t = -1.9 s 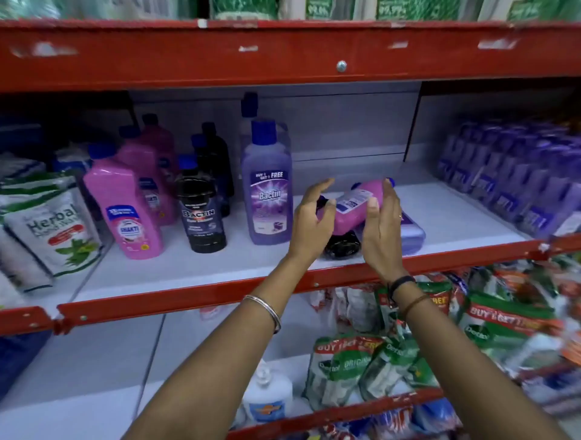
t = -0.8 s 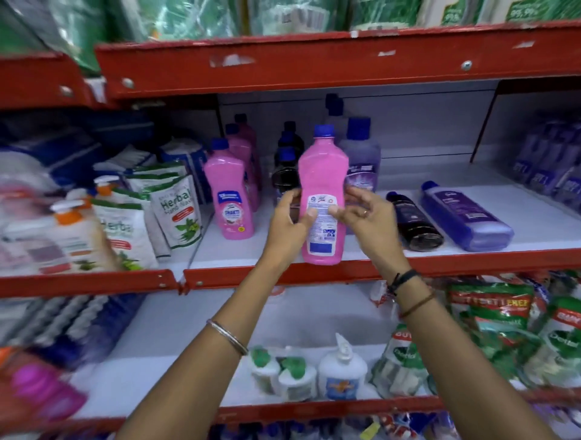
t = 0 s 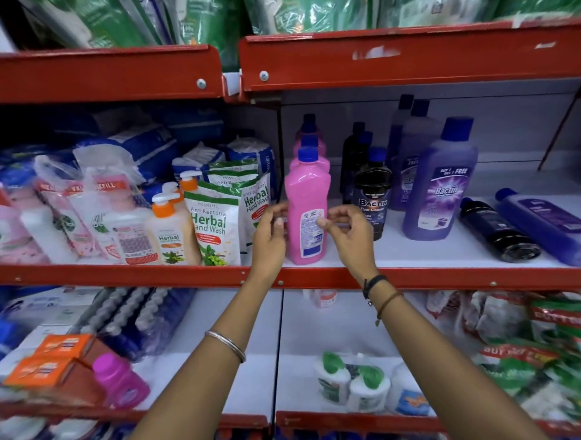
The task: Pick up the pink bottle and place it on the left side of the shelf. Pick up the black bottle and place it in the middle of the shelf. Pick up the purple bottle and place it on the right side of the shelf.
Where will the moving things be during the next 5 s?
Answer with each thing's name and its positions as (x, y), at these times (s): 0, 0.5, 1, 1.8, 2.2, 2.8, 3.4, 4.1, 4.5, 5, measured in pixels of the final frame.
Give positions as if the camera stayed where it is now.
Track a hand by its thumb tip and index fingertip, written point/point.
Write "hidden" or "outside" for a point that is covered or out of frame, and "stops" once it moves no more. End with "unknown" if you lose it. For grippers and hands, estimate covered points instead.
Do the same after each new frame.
black Bactin cleaner bottle: (498, 231) (498, 231) (498, 231) (496, 228) (514, 211) (395, 211) (381, 215) (373, 215) stops
left hand: (282, 218)/(289, 206) (300, 229)/(295, 212) (298, 228)/(282, 218) (507, 233)/(487, 229) (505, 237)/(489, 208) (390, 228)/(382, 207) (380, 236)/(365, 211) (403, 249)/(392, 232) (547, 222)/(517, 213) (562, 228)/(533, 208)
right hand: (319, 220)/(329, 214) (302, 234)/(317, 214) (324, 224)/(322, 212) (518, 224)/(511, 232) (525, 224)/(531, 217) (402, 233)/(408, 209) (388, 233)/(382, 219) (447, 219)/(441, 211) outside (576, 216)/(568, 221)

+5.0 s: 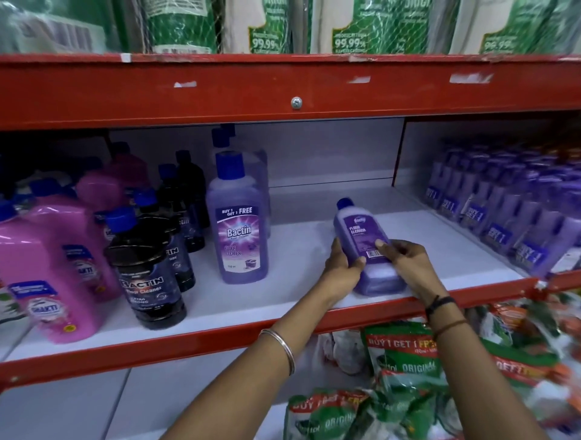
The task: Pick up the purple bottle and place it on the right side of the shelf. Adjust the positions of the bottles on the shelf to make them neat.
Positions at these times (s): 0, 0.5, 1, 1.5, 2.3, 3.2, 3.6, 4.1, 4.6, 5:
pink Shakti cleaner bottle: (38, 277) (38, 277) (38, 277) (38, 277) (38, 277) (38, 277) (38, 277) (38, 277) (29, 282) (20, 291)
black Bactin cleaner bottle: (143, 271) (143, 271) (143, 271) (143, 271) (143, 271) (147, 271) (137, 282) stops
purple Bactin cleaner bottle: (366, 247) (315, 225) (245, 242) (252, 246) (233, 251) (237, 254) stops
left hand: (363, 258)/(345, 237) (304, 260)/(288, 227) (234, 279)/(216, 249) (246, 284)/(224, 255) (177, 282)/(197, 244) (82, 293)/(89, 261) (54, 321)/(87, 281) outside outside outside
right hand: (375, 244)/(376, 247) (327, 252)/(337, 226) (259, 269)/(272, 246) (242, 284)/(262, 256) (299, 262)/(266, 252) (150, 301)/(169, 270) (159, 304)/(159, 277) (85, 339)/(99, 298) (46, 301)/(37, 290) (49, 317)/(76, 289)

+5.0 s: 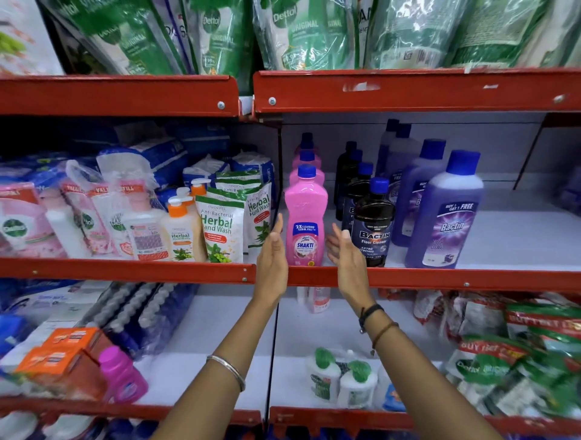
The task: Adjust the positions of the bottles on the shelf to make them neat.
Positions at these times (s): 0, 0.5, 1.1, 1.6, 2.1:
left hand: (281, 229)/(286, 209) (280, 235)/(284, 219) (350, 231)/(352, 218) (398, 254)/(394, 230) (396, 228)/(415, 220)
right hand: (343, 232)/(330, 223) (331, 237)/(316, 231) (412, 234)/(383, 228) (478, 246)/(458, 224) (500, 230)/(455, 227)

